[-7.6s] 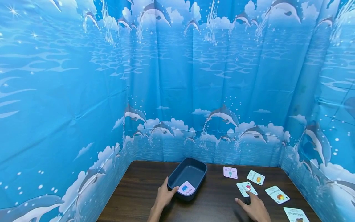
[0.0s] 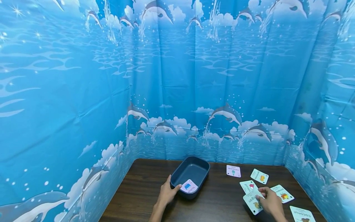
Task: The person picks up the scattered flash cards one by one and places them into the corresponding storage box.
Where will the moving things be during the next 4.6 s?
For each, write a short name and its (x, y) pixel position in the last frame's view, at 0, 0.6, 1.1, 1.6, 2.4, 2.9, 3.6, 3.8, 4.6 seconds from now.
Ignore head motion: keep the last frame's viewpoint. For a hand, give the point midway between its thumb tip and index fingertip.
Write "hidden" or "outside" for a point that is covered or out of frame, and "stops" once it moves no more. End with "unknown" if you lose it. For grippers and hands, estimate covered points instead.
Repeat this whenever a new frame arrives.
pale green longan flash card: (255, 201) (243, 196) (233, 192) (227, 189) (213, 183) (206, 181) (197, 179) (194, 180) (189, 181)
right hand: (255, 195) (242, 189) (232, 185) (225, 183) (213, 177) (206, 175) (196, 173) (194, 173) (188, 174)

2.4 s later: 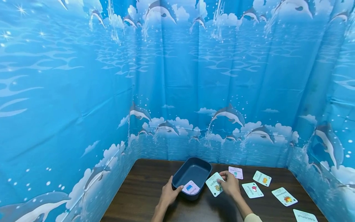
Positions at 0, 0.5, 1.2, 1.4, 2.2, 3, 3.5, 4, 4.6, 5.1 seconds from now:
pale green longan flash card: (216, 184) (209, 182) (199, 180) (196, 181) (191, 182) (188, 184) (188, 185) (187, 186) (189, 188) (191, 188)
right hand: (215, 178) (208, 176) (198, 174) (196, 175) (190, 175) (187, 178) (187, 179) (185, 179) (187, 177) (199, 174)

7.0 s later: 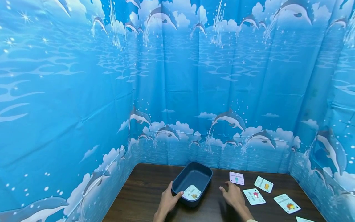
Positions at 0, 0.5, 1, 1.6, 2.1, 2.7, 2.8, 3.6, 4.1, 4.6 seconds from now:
right hand: (219, 186) (224, 188) (236, 192) (247, 194) (252, 195) (250, 195) (250, 195) (251, 197) (252, 197) (256, 195)

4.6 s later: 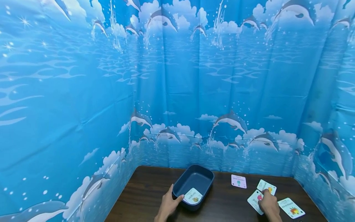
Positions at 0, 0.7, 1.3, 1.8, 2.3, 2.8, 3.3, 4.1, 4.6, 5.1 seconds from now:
pale green dragon fruit flash card: (256, 201) (250, 196) (237, 189) (227, 187) (216, 186) (207, 186) (200, 188) (192, 192) (190, 193) (189, 195)
right hand: (259, 199) (252, 193) (238, 186) (227, 183) (216, 183) (207, 181) (200, 182) (191, 186) (188, 188) (187, 190)

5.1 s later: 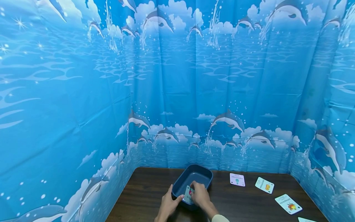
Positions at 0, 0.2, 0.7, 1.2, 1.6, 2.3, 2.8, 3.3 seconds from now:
right hand: (186, 190) (185, 191) (188, 190) (196, 188) (206, 189) (226, 192) (236, 193) (243, 197)

